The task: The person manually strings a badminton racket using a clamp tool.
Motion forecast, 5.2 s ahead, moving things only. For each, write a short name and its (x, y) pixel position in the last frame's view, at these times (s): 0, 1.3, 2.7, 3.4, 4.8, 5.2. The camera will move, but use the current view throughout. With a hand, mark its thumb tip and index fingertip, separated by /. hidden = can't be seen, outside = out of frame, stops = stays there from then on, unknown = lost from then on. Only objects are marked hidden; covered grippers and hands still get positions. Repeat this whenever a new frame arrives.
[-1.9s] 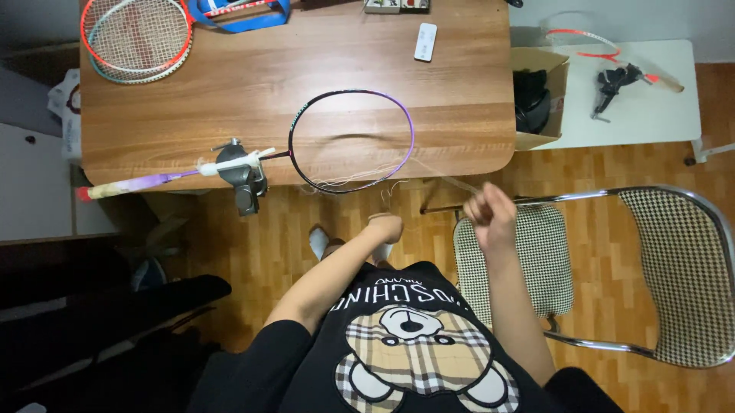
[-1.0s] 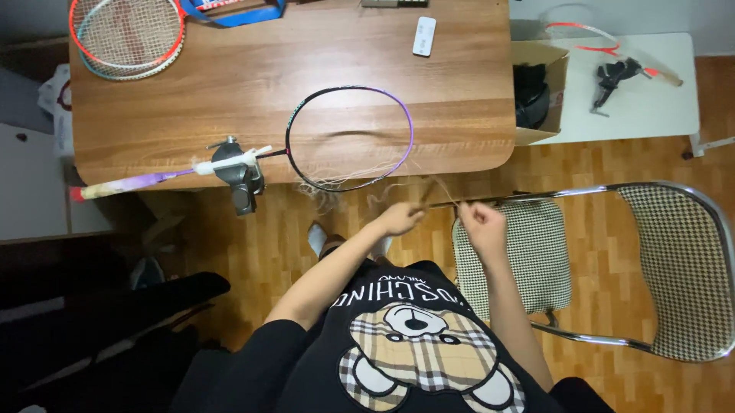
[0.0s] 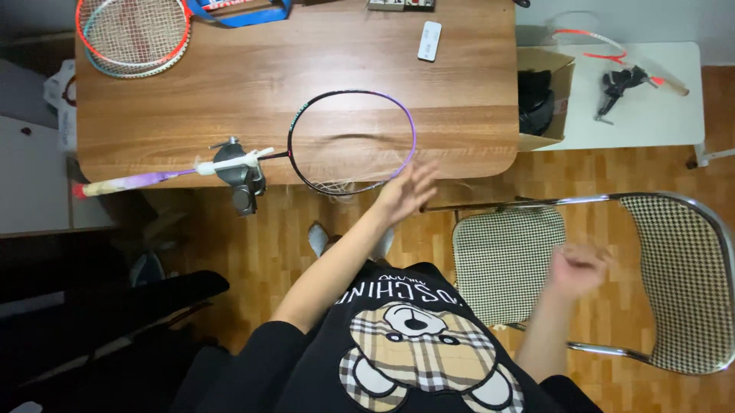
white badminton string: (350, 186) (362, 177) (381, 177) (379, 180) (282, 195) (294, 200)
left hand: (411, 170)/(429, 170) (460, 248)/(467, 254) (322, 185)/(325, 193) (321, 193)/(327, 196) (157, 221)/(179, 213) (188, 235)/(219, 253)
right hand: (593, 250)/(603, 256) (500, 229)/(481, 237) (319, 180)/(326, 176) (307, 190)/(310, 185) (251, 210)/(248, 212) (222, 235)/(215, 242)

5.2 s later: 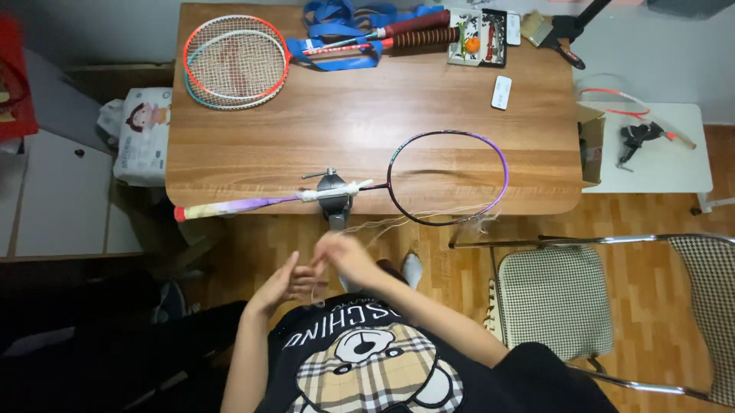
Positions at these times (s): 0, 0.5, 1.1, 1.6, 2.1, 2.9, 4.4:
white badminton string: (396, 223) (334, 224) (404, 210) (367, 234) (328, 215) (330, 210) (429, 206)
left hand: (290, 253)/(316, 272) (224, 264)/(224, 254) (345, 257)/(356, 252) (220, 260)/(222, 253) (212, 244)/(216, 237) (206, 227)/(209, 228) (316, 253)/(316, 255)
right hand: (328, 253)/(321, 260) (358, 223)/(353, 211) (318, 299)/(308, 300) (388, 223)/(381, 225) (370, 221)/(359, 217) (377, 210)/(368, 206) (340, 240)/(346, 228)

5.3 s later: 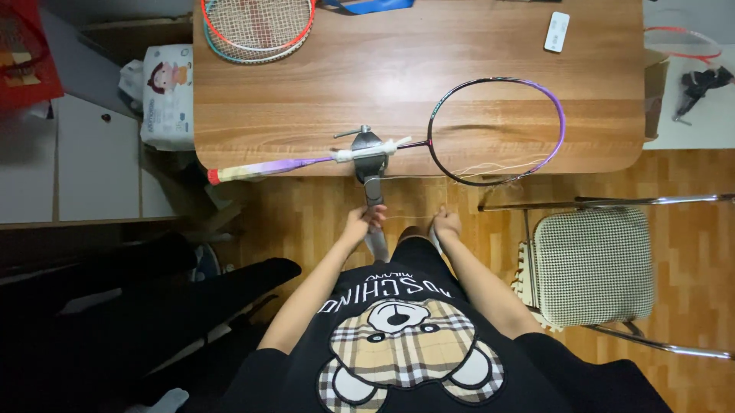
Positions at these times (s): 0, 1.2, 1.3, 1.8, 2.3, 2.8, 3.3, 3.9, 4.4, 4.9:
white badminton string: (431, 178) (444, 183) (438, 182) (444, 181) (432, 185) (426, 183) (437, 182) (445, 192) (440, 181) (449, 183)
left hand: (374, 211)/(384, 209) (418, 259)/(416, 262) (407, 260)/(406, 263) (396, 195)/(404, 196) (382, 195)/(390, 192) (376, 191)/(380, 189) (408, 229)/(408, 236) (387, 199)/(398, 199) (420, 246)/(426, 244) (400, 197)/(404, 207)
right hand: (433, 205)/(433, 213) (385, 215)/(375, 216) (387, 206)/(382, 212) (472, 177)/(469, 179) (433, 200)/(427, 205) (429, 197)/(421, 204) (378, 215)/(379, 210) (478, 183)/(478, 192) (397, 208)/(394, 212) (447, 190)/(442, 189)

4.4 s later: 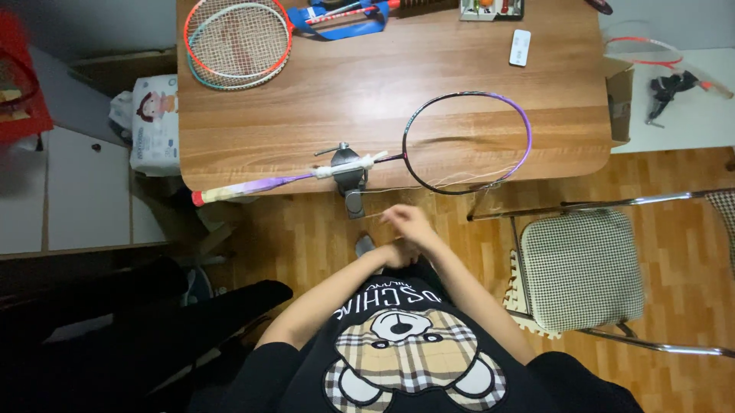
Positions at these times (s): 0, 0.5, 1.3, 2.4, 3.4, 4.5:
white badminton string: (431, 187) (439, 189) (432, 184) (409, 191) (336, 205) (406, 195)
left hand: (415, 253)/(421, 250) (391, 205)/(395, 214) (343, 238)/(347, 234) (324, 224)/(332, 225) (177, 253)/(178, 251) (289, 235)/(293, 228)
right hand: (387, 216)/(385, 220) (437, 196)/(433, 195) (375, 221)/(374, 210) (326, 272)/(318, 268) (352, 222)/(344, 197) (330, 273)/(318, 270)

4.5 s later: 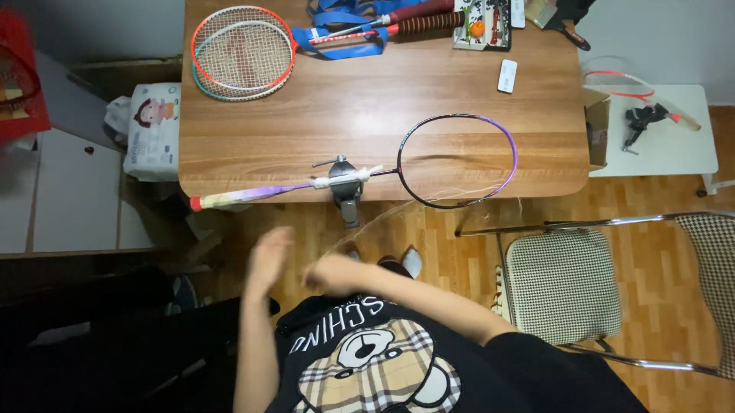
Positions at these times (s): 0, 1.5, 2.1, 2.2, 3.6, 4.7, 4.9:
white badminton string: (396, 209) (401, 206) (239, 250) (244, 238) (444, 198) (477, 188) (483, 192)
left hand: (279, 244)/(284, 237) (268, 228)/(276, 237) (191, 229)/(201, 229) (228, 257)/(235, 257) (406, 221)/(399, 211) (513, 277)/(521, 279) (465, 289)/(464, 286)
right hand: (319, 283)/(307, 280) (342, 259)/(331, 254) (406, 211)/(399, 209) (472, 205)/(463, 202) (498, 189)/(493, 194) (531, 228)/(507, 231) (576, 214)/(565, 222)

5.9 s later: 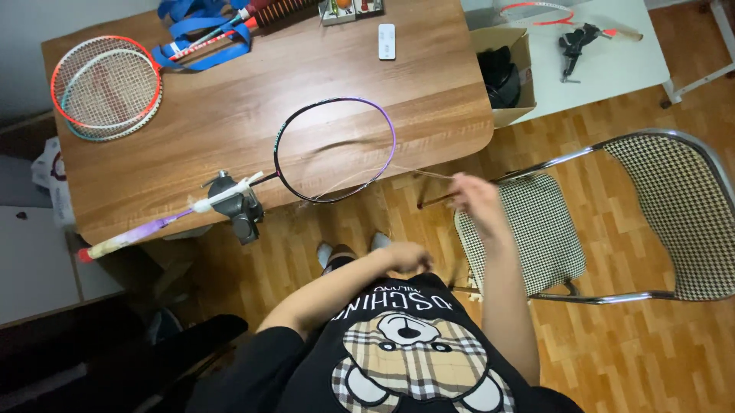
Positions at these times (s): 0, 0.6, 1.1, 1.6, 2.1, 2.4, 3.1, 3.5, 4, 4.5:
white badminton string: (390, 168) (363, 172) (393, 172) (364, 170) (403, 160) (434, 177) (380, 181) (362, 187) (393, 180) (355, 185)
left hand: (419, 266)/(429, 265) (409, 178)/(415, 174) (407, 271)/(411, 270) (411, 188)/(418, 186) (396, 247)/(399, 245) (380, 236)/(379, 232) (383, 269)/(381, 265) (408, 228)/(409, 206) (418, 273)/(420, 274) (400, 178)/(413, 175)
right hand: (456, 181)/(452, 190) (491, 242)/(497, 251) (463, 176)/(465, 185) (551, 225)/(543, 228) (513, 178)/(508, 192) (586, 231)/(583, 247) (445, 179)/(427, 193) (496, 234)/(497, 250) (431, 207)/(419, 211) (444, 216)/(438, 212)

